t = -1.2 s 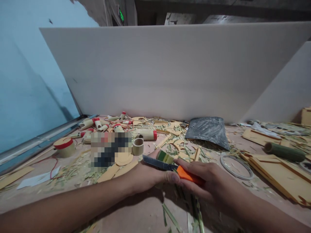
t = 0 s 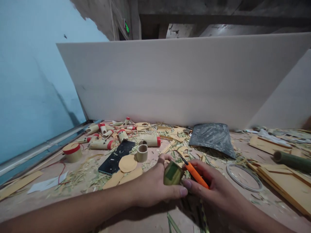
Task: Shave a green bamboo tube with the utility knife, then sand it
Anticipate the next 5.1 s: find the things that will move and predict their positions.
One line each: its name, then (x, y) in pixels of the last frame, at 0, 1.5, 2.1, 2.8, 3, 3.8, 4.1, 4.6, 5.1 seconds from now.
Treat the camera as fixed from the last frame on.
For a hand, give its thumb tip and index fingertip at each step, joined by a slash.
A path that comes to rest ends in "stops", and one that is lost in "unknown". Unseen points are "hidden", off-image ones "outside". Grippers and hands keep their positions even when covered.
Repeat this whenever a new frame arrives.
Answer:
orange utility knife: (191, 170) (207, 164) (206, 163) (205, 164) (206, 164) (206, 164) (206, 164) (207, 164) (209, 168)
short green bamboo tube: (173, 175) (183, 176) (183, 176) (183, 176) (184, 176) (188, 173) (188, 173) (185, 173) (183, 194)
left hand: (190, 198)/(176, 164) (132, 153)/(124, 149) (131, 155)/(126, 149) (111, 153)/(107, 152) (107, 159)/(103, 160) (113, 166)/(107, 162) (113, 165)/(107, 160) (126, 153)/(119, 157) (195, 209)/(184, 176)
right hand: (182, 180)/(180, 175) (189, 168)/(197, 176) (188, 168)/(197, 177) (189, 171)/(199, 178) unknown

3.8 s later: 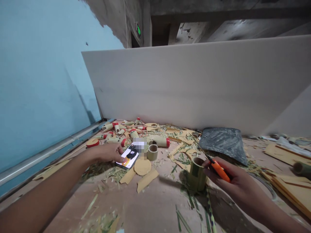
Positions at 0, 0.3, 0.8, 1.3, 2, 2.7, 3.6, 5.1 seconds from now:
orange utility knife: (216, 167) (216, 167) (217, 167) (219, 170) (203, 177) (199, 181) (196, 192) (180, 180)
short green bamboo tube: (197, 174) (197, 173) (195, 174) (193, 192) (174, 180) (173, 182) (177, 180) (166, 170)
left hand: (127, 161)/(121, 157) (128, 160)/(122, 155) (139, 151)/(133, 154) (205, 204)/(193, 176) (191, 188)/(178, 168) (192, 201)/(182, 176) (200, 199)/(190, 184) (186, 186)/(181, 168)
right hand: (203, 171)/(204, 172) (203, 173)/(205, 173) (203, 173)/(204, 174) (201, 175)/(196, 178) (198, 183)/(195, 185) (193, 187)/(198, 193) (194, 203)/(182, 179) (178, 189)/(185, 193)

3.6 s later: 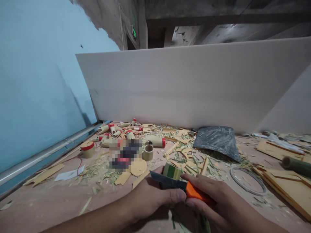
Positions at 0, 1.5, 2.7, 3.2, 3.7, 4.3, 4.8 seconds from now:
orange utility knife: (190, 190) (174, 179) (184, 145) (174, 170) (182, 152) (177, 166) (181, 148)
short green bamboo tube: (171, 179) (160, 170) (160, 170) (159, 168) (163, 172) (160, 168) (160, 169)
left hand: (191, 196)/(184, 182) (179, 184)/(175, 167) (175, 167)/(167, 165) (178, 181)/(174, 171) (174, 166)/(168, 169) (177, 172)/(171, 167) (175, 164)/(168, 167)
right hand: (188, 201)/(177, 178) (172, 188)/(179, 191) (180, 147)/(187, 152) (175, 178)/(180, 182) (181, 159)/(180, 156) (175, 173)/(180, 177) (181, 155)/(179, 149)

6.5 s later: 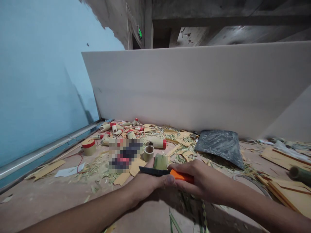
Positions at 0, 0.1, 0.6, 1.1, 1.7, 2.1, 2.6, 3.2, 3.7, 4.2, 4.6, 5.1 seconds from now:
orange utility knife: (174, 174) (174, 173) (178, 161) (180, 151) (181, 150) (184, 151) (187, 150) (184, 150) (176, 153) (172, 172) (172, 171) (177, 157)
short green bamboo tube: (160, 167) (160, 167) (159, 169) (159, 169) (161, 168) (159, 152) (163, 161) (159, 175) (156, 170) stops
left hand: (180, 177)/(175, 170) (180, 176)/(175, 170) (174, 171)/(168, 173) (173, 163)/(166, 166) (174, 173)/(168, 162) (167, 156)/(159, 144) (172, 166)/(162, 159) (169, 161)/(169, 162) (160, 151)/(162, 156) (175, 175)/(165, 179) (175, 174)/(166, 171) (171, 163)/(165, 169)
right hand: (174, 183)/(179, 187) (175, 180)/(176, 180) (174, 166)/(179, 170) (178, 154)/(180, 156) (177, 153)/(181, 159) (171, 153)/(175, 157) (175, 155)/(179, 160) (175, 154)/(175, 161) (175, 154)/(170, 156) (171, 180)/(174, 182) (173, 179)/(167, 169) (176, 161)/(180, 166)

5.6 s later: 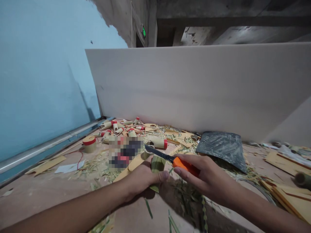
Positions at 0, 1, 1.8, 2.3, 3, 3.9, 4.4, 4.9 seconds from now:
orange utility knife: (177, 162) (181, 155) (175, 168) (182, 158) (182, 163) (185, 166) (189, 172) (187, 177)
short green bamboo tube: (156, 173) (157, 174) (155, 175) (163, 174) stops
left hand: (174, 175)/(168, 167) (175, 173)/(165, 171) (173, 165)/(164, 173) (173, 177)/(167, 165) (174, 184)/(168, 163) (175, 183)/(170, 167) (173, 180)/(169, 161) (174, 182)/(172, 171)
right hand: (174, 169)/(180, 175) (179, 161)/(184, 167) (174, 171)/(175, 172) (179, 161)/(180, 160) (180, 166)/(170, 145) (179, 167)/(178, 139) (177, 169)/(166, 155) (177, 182)/(167, 152)

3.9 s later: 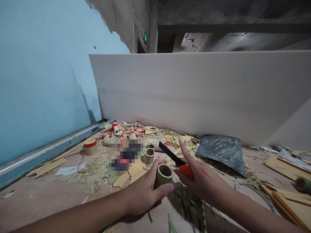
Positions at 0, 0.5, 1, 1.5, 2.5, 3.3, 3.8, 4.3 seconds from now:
orange utility knife: (185, 169) (188, 175) (187, 180) (187, 183) (192, 180) (194, 196) (193, 190) (191, 185)
short green bamboo tube: (163, 177) (163, 177) (163, 177) (163, 177) (156, 185) (154, 200) (154, 201) (155, 196)
left hand: (175, 186)/(170, 170) (173, 184)/(168, 164) (174, 185)/(172, 175) (175, 184)/(173, 166) (165, 167)/(171, 179) (165, 191)/(178, 192) (164, 191)/(178, 192) (171, 175)/(173, 193)
right hand: (179, 170)/(178, 142) (177, 172)/(166, 158) (176, 185)/(167, 155) (177, 186)/(171, 145) (186, 200)/(166, 180) (181, 221)/(160, 203) unknown

